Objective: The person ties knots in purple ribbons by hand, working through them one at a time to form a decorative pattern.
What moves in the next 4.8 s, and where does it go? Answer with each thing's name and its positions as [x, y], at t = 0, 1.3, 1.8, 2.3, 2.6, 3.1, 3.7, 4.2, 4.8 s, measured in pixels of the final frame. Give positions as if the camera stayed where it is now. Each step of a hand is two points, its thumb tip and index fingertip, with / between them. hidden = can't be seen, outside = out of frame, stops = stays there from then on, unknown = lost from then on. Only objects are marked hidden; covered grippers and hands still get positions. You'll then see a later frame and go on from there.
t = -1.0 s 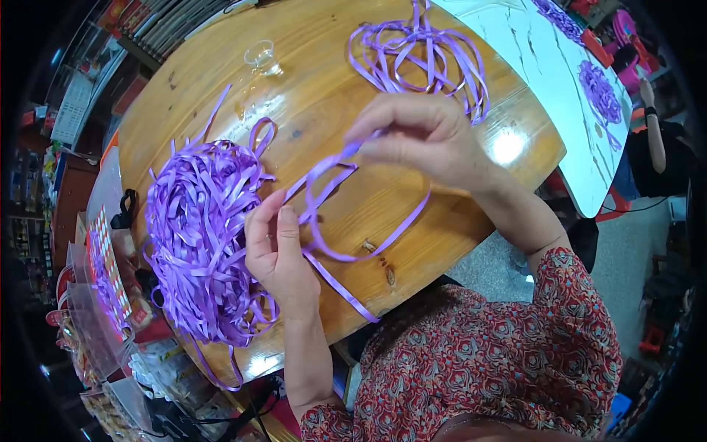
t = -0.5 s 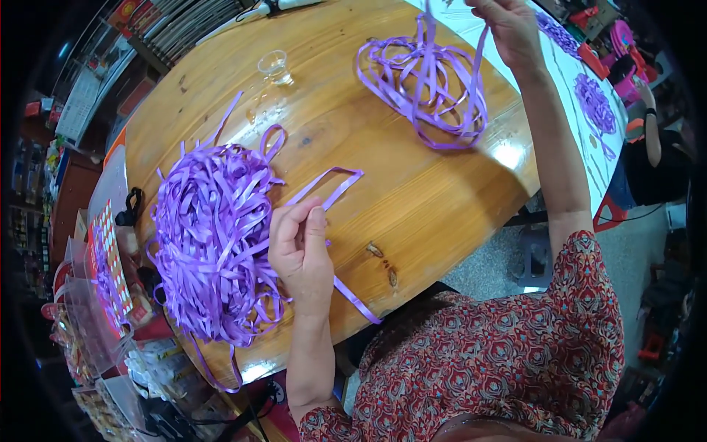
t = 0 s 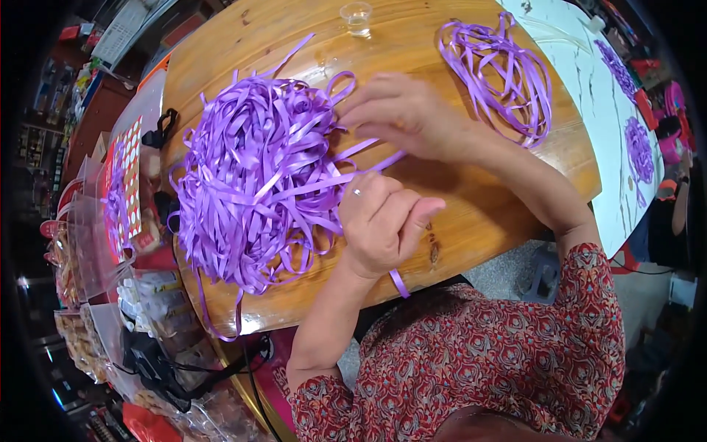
purple satin ribbon: [345, 177] [432, 142] [436, 104] [472, 153] [513, 140] [462, 141] [424, 106] [431, 173] [408, 174]
left hand: [433, 201]/[414, 202] [428, 145]/[379, 91] [325, 171]/[326, 159] [191, 197]/[175, 162] [375, 204]/[374, 183] [445, 163]/[445, 151] [331, 151]/[323, 127] [436, 120]/[439, 113] [399, 129]/[397, 122]
right hand: [363, 134]/[345, 120] [545, 73]/[477, 20] unknown

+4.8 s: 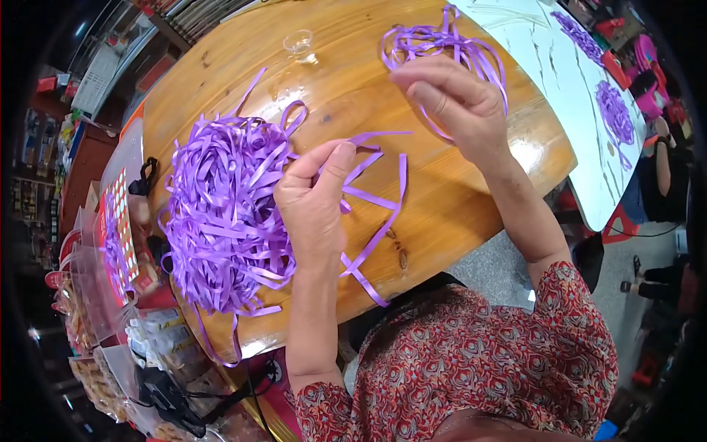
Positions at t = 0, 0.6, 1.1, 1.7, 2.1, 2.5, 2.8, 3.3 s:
purple satin ribbon: [359, 193] [373, 188] [369, 189] [354, 190] [349, 193] [348, 193] [339, 194] [340, 196]
left hand: [342, 152]/[342, 145] [352, 153]/[349, 146] [353, 157]/[349, 149] [341, 150]/[336, 148] [321, 147]/[320, 149] [323, 145]/[324, 145] [314, 146]/[315, 144] [303, 146]/[304, 145]
right hand: [414, 93]/[399, 72] [384, 160]/[366, 132] [397, 157]/[387, 145] [374, 101]/[369, 96] [297, 40]/[299, 38] [306, 51]/[316, 45] [301, 54]/[314, 44] [298, 93]/[298, 101]

